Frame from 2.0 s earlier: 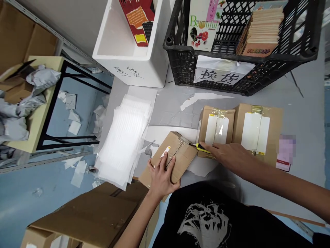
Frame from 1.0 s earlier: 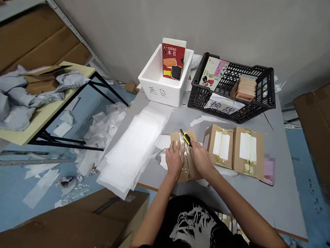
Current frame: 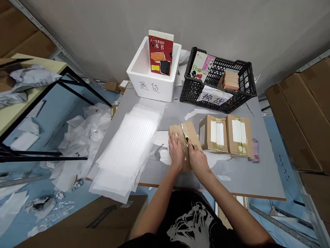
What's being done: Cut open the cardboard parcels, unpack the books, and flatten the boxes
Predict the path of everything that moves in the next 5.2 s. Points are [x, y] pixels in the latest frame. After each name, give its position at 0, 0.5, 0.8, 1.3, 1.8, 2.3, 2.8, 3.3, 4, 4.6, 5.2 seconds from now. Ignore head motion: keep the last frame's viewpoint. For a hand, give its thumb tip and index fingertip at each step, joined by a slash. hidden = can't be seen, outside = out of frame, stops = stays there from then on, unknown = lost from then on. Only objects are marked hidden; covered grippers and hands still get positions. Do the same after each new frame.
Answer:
small cardboard box: [185, 145] [187, 146] [188, 146] [185, 147] [172, 148] [177, 144] [174, 141] [168, 143] [167, 144] stops
yellow and black utility knife: [187, 140] [202, 177] [205, 180] [203, 169] [195, 133] [203, 128] [212, 127] [195, 130] stops
left hand: [181, 142]/[179, 133] [180, 142]/[178, 132] [181, 142]/[178, 132] [177, 128]/[173, 128] [159, 167]/[156, 171] [191, 152]/[183, 129] [182, 150]/[176, 130] [175, 157]/[167, 137] [175, 158]/[166, 138] [174, 160]/[164, 139] [174, 159]/[163, 138]
right hand: [194, 153]/[189, 141] [213, 192]/[200, 173] [220, 198]/[208, 177] [206, 168]/[200, 166] [196, 133]/[193, 133] [201, 127]/[199, 128] [214, 130]/[207, 125] [198, 134]/[189, 128] [199, 133]/[189, 127] [197, 135]/[186, 129] [200, 135]/[188, 131]

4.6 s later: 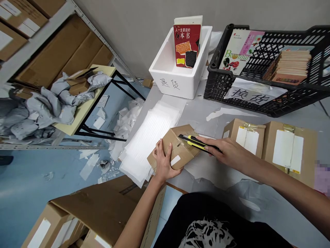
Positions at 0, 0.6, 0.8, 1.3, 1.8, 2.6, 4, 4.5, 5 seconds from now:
small cardboard box: [174, 149] [174, 149] [174, 149] [175, 149] [176, 151] [181, 148] [186, 146] [182, 143] [183, 144]
yellow and black utility knife: [199, 143] [200, 145] [201, 147] [205, 152] [205, 159] [259, 141] [257, 151] stops
left hand: [181, 165]/[171, 142] [182, 164]/[170, 141] [182, 164]/[171, 141] [183, 164]/[172, 142] [182, 165]/[172, 143] [198, 148]/[182, 131] [173, 143]/[176, 140] [167, 139]/[170, 142] [166, 134]/[173, 124]
right hand: [207, 147]/[194, 138] [209, 149]/[195, 141] [210, 151]/[197, 142] [217, 159]/[203, 148] [224, 172]/[206, 156] [267, 158]/[256, 140] [189, 149]/[204, 141] [184, 145]/[204, 134] [202, 141]/[200, 141]

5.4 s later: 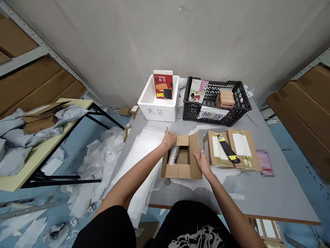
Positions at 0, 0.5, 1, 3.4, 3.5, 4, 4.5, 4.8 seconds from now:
small cardboard box: [181, 156] [180, 157] [182, 153] hidden [172, 123] [156, 167] [180, 162] [181, 167]
left hand: [174, 143]/[176, 136] [174, 131]/[172, 123] [184, 171]/[180, 172] unknown
right hand: [195, 153]/[194, 152] [196, 155]/[201, 150] [196, 155]/[201, 148] unknown

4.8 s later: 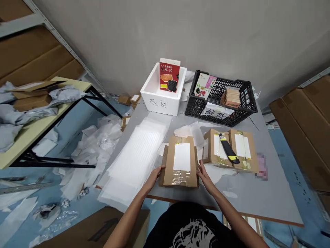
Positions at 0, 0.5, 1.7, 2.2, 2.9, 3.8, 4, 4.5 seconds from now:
small cardboard box: [180, 162] [176, 171] [178, 170] [173, 174] [173, 173] [173, 172] stops
yellow and black utility knife: [229, 149] [229, 149] [207, 148] [195, 157] [193, 159] [198, 161] [200, 163] [205, 167]
left hand: [162, 166]/[167, 165] [176, 161]/[168, 151] [185, 184]/[172, 164] [184, 190]/[171, 168] [184, 192]/[171, 170] [184, 189]/[173, 168] [184, 188]/[173, 168] [184, 185]/[174, 166]
right hand: [196, 169]/[200, 157] [190, 174]/[190, 171] [213, 150]/[205, 143] [200, 157]/[191, 153] [199, 159]/[190, 155] [206, 161]/[195, 158] [209, 162]/[197, 159] [218, 166]/[204, 162]

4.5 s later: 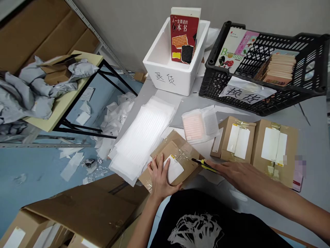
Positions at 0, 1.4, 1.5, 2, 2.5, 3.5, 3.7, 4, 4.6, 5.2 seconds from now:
small cardboard box: [172, 162] [172, 142] [172, 143] [171, 143] [172, 142] [174, 142] [174, 142] [176, 143] [175, 152] [183, 147]
yellow and black utility knife: [207, 166] [169, 129] [168, 130] [170, 132] [169, 134] [188, 179] [191, 184] [218, 176] [221, 175] [198, 149]
left hand: [180, 179]/[169, 158] [170, 142]/[163, 132] stops
right hand: [225, 171]/[207, 161] [171, 140]/[169, 125] [171, 141]/[169, 126] [172, 142]/[171, 127] [170, 143]/[169, 130] [196, 198]/[186, 173] [206, 207]/[192, 179] [223, 196]/[221, 173] [225, 179]/[224, 161] [207, 159]/[198, 141]

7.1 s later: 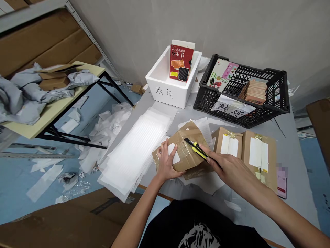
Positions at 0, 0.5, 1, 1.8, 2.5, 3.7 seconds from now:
small cardboard box: hidden [181, 152] [183, 152] [187, 151] [183, 156] [178, 158]
yellow and black utility knife: [200, 151] [201, 154] [206, 161] [237, 147] [235, 152] [235, 152]
right hand: [210, 160]/[200, 146] [211, 163]/[200, 150] [219, 173]/[205, 156] [243, 164]/[236, 145] [197, 158]/[206, 148] [177, 155]/[200, 144]

